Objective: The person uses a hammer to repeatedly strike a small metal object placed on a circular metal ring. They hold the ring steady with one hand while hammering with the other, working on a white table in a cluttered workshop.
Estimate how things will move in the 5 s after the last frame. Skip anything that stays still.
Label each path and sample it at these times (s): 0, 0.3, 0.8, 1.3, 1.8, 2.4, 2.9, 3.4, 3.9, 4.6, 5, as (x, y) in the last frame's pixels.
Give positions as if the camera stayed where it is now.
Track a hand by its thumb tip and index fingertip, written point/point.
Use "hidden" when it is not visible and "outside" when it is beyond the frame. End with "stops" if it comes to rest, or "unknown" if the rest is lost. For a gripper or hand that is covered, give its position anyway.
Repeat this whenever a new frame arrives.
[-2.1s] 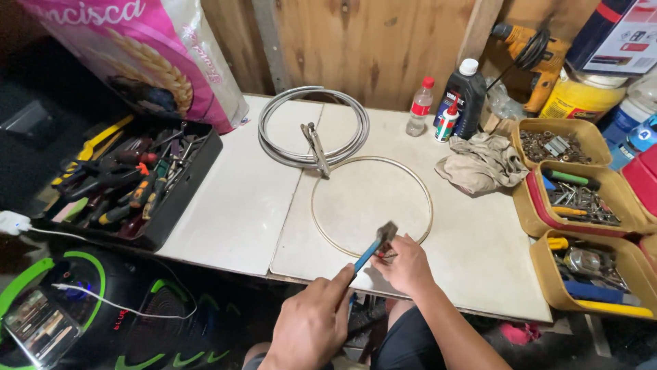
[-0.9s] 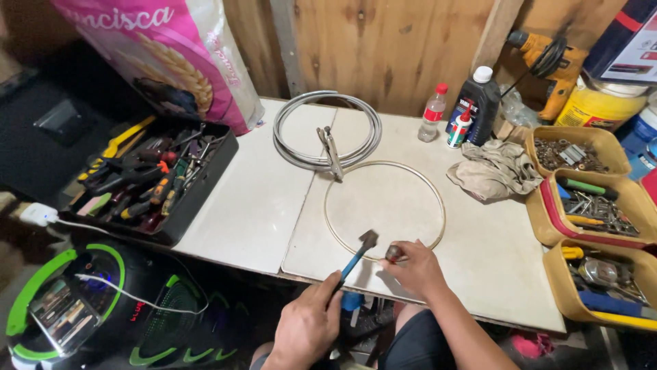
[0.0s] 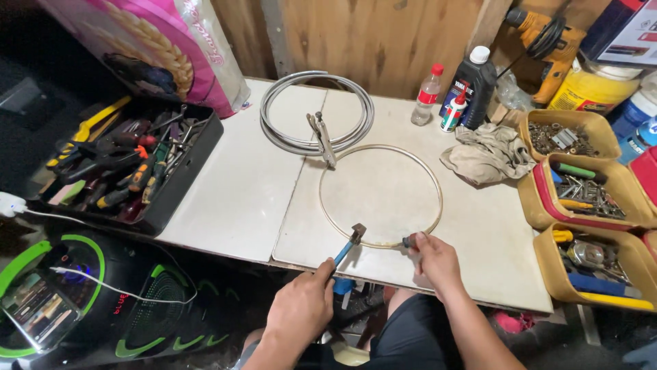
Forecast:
small metal punch: (410, 243) (405, 241) (409, 242) (398, 237) stops
right hand: (419, 233)/(409, 243) (399, 247)/(404, 236) (409, 242)/(410, 232) (393, 233)/(394, 223) (397, 236)/(399, 228) (395, 237)/(397, 228) (396, 238)/(398, 229) (390, 243)/(391, 231) (391, 244)/(394, 229) (396, 243)/(399, 230) (391, 244)/(393, 232)

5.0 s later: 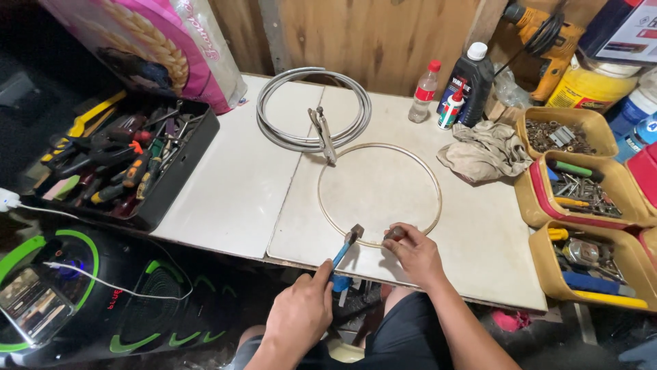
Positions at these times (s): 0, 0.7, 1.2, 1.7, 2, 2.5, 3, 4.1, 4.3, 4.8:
blue-handled claw hammer: (342, 253) (380, 233) (378, 230) (371, 247) (365, 246) (365, 248) (332, 248) (338, 250) (339, 250) (347, 249)
left hand: (330, 288)/(328, 262) (361, 276)/(364, 247) (358, 276)/(361, 244) (356, 285)/(359, 256) (351, 285)/(353, 256) (349, 285)/(349, 260) (322, 284)/(321, 261) (328, 287)/(326, 260) (328, 286)/(327, 260) (332, 287)/(331, 263)
right hand: (386, 242)/(389, 230) (379, 245)/(378, 240) (375, 244)/(377, 237) (379, 247)/(377, 238) (374, 247)/(375, 240) (375, 245)/(375, 243) (375, 246)/(380, 230) (390, 240)/(391, 236) (402, 235)/(409, 227) (399, 234)/(404, 221)

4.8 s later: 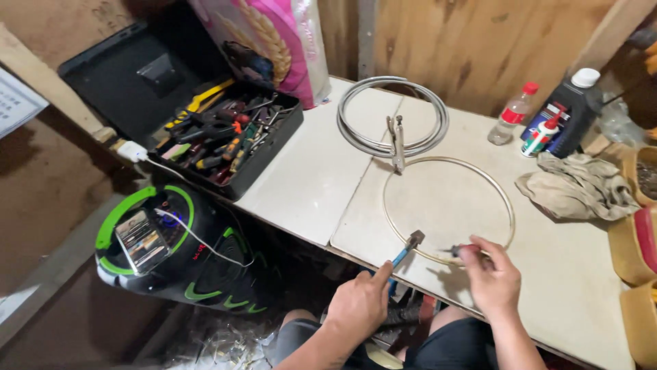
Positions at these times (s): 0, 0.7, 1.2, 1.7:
blue-handled claw hammer: (400, 256) (395, 259) (380, 233) (379, 234)
left hand: (388, 287)/(389, 264) (380, 289)/(383, 266) (362, 266)/(357, 246) (90, 267)/(73, 287)
right hand: (465, 250)/(471, 239) (468, 255)/(471, 239) (467, 258)/(471, 241) (468, 268)/(469, 243)

